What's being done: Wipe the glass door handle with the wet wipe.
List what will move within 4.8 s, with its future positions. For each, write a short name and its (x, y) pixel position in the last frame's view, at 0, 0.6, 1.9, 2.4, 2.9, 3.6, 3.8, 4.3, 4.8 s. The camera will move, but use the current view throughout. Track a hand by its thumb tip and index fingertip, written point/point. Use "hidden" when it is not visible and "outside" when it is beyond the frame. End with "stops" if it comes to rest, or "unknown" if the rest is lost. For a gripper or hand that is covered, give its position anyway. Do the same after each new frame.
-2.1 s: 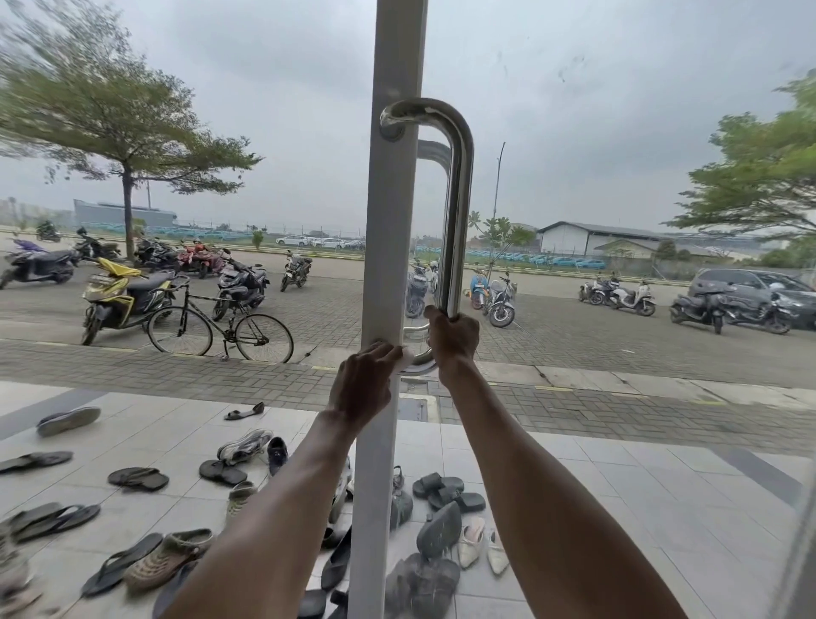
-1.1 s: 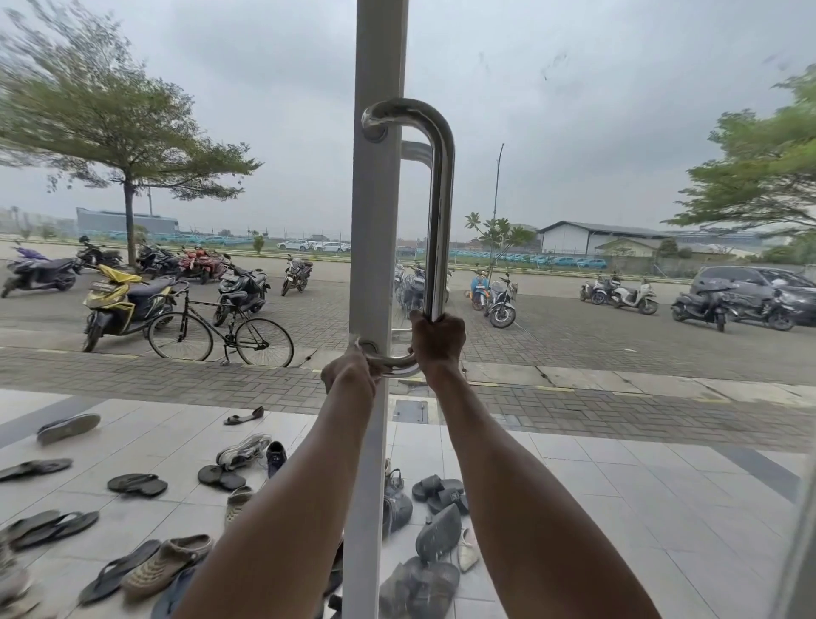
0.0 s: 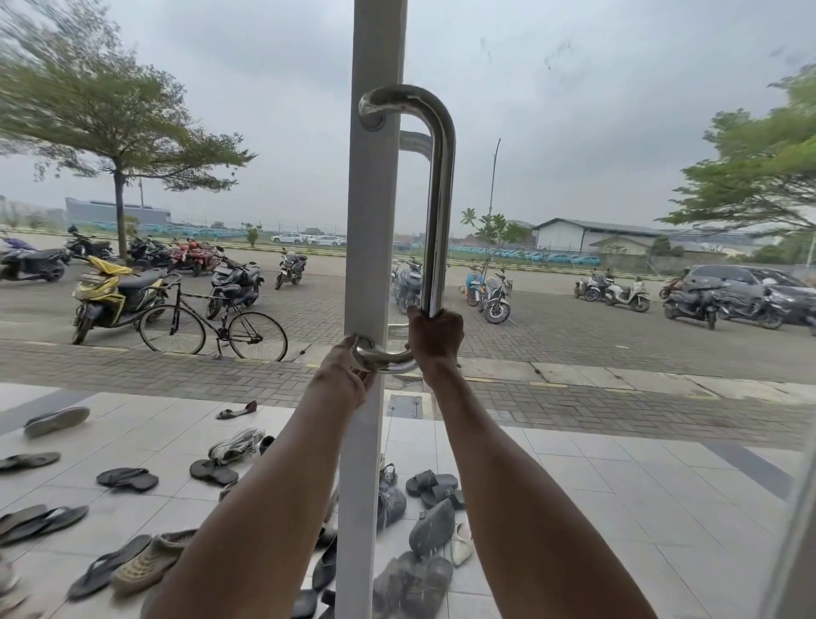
white wet wipe: (357, 354) (361, 359) (375, 359) (364, 352) (413, 361) (382, 352) (384, 354) (412, 345) (430, 290)
left hand: (366, 331)/(369, 350) (374, 348)/(372, 353) (379, 336)/(371, 344) (389, 344)/(385, 366) (404, 326)/(428, 341) (330, 342)/(332, 354) (383, 343)/(383, 343) (394, 348)/(398, 357) (413, 303)/(416, 302)
right hand: (409, 307)/(408, 329) (406, 311)/(406, 327) (404, 308)/(405, 330) (405, 307)/(408, 330) (440, 328)/(455, 344) (377, 358)/(390, 375) (385, 353)/(386, 362) (411, 341)/(413, 346) (420, 282)/(448, 276)

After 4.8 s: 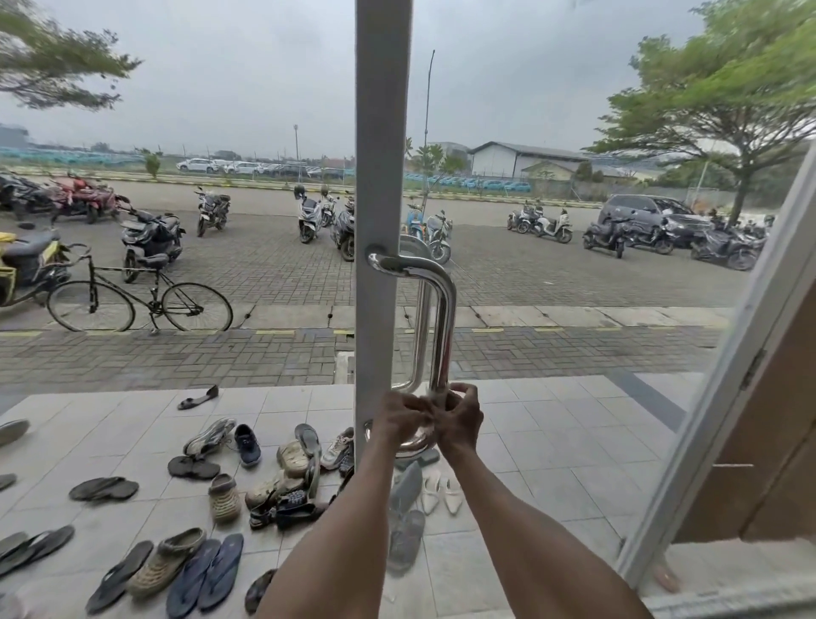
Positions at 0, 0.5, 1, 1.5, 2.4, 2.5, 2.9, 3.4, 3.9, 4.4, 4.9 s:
white wet wipe: (435, 406) (438, 363) (441, 341) (437, 275) (396, 265) (392, 263) (374, 259) (401, 249) (385, 255) (388, 245) (391, 234)
left hand: (424, 422)/(424, 414) (439, 385)/(434, 377) (443, 365)/(438, 351) (442, 310)/(439, 298) (370, 269)/(381, 272) (370, 263)/(376, 269) (385, 252)/(374, 260) (385, 245)/(370, 240) (383, 245)/(386, 266) (385, 254)/(372, 251) (387, 239)/(395, 259)
right hand: (427, 399)/(448, 392) (429, 360)/(449, 364) (437, 328)/(437, 339) (429, 263)/(438, 280) (370, 240)/(375, 242) (369, 239)/(376, 245) (375, 238)/(372, 261) (411, 229)/(412, 262) (411, 249)/(410, 268) (424, 227)/(420, 242) (392, 212)/(398, 226)

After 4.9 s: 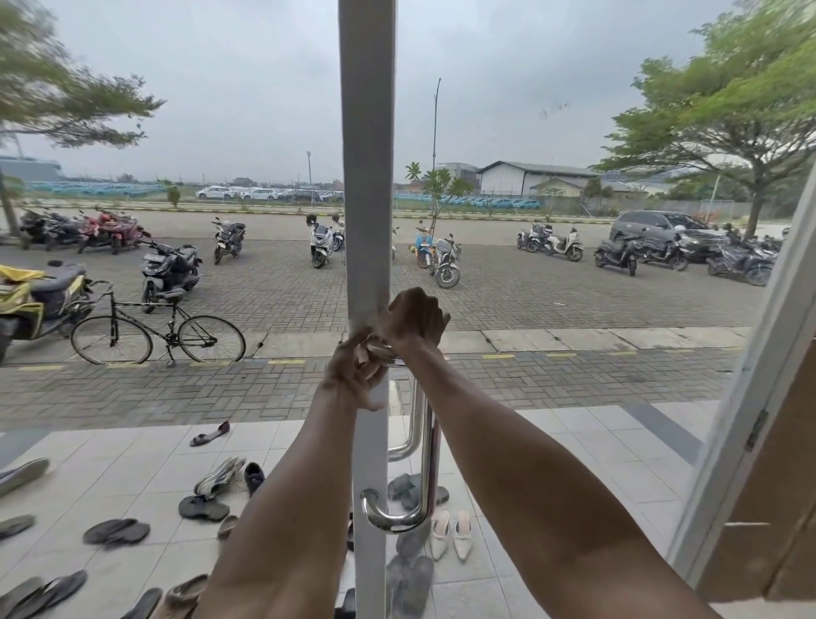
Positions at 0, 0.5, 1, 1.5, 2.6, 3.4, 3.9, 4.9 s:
white wet wipe: (379, 327) (379, 335) (379, 342) (379, 351) (434, 387) (431, 450) (427, 489) hidden
left hand: (376, 330)/(383, 349) (365, 346)/(381, 366) (361, 392)/(357, 383) (392, 380)/(396, 375) (413, 398)/(422, 393) (385, 443)/(390, 437) (399, 473)/(403, 463) (364, 471)/(369, 467)
right hand: (379, 307)/(386, 317) (363, 331)/(369, 325) (365, 341)/(362, 337) (396, 378)/(402, 371) (418, 386)/(434, 394) (417, 451)/(431, 461) (413, 490)/(425, 496) unknown

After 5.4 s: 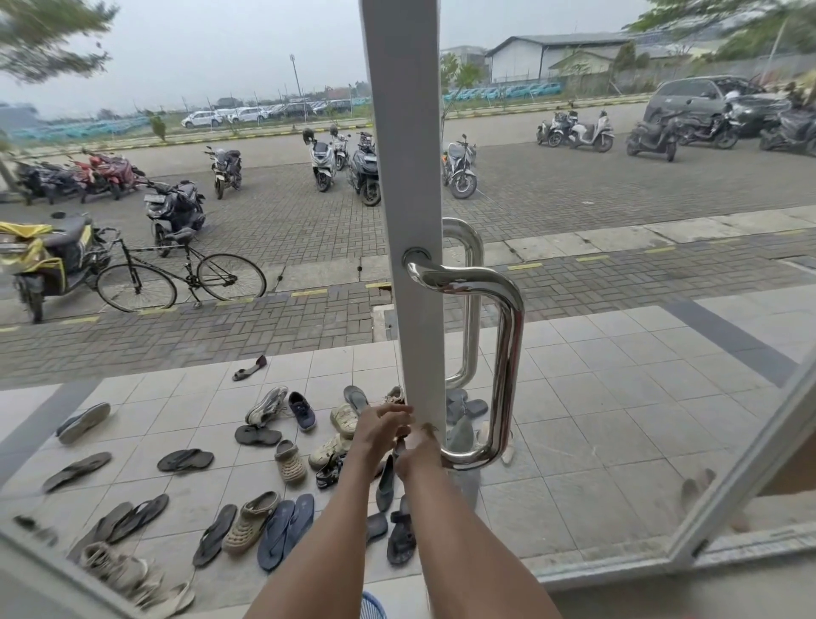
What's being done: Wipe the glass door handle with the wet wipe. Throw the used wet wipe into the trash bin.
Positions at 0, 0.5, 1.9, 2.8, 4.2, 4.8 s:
white wet wipe: hidden (448, 460) (497, 296) (416, 254) outside outside
left hand: (408, 422)/(413, 413) (430, 431)/(436, 420) (477, 406)/(480, 397) (434, 396)/(440, 390) outside/(305, 616) outside

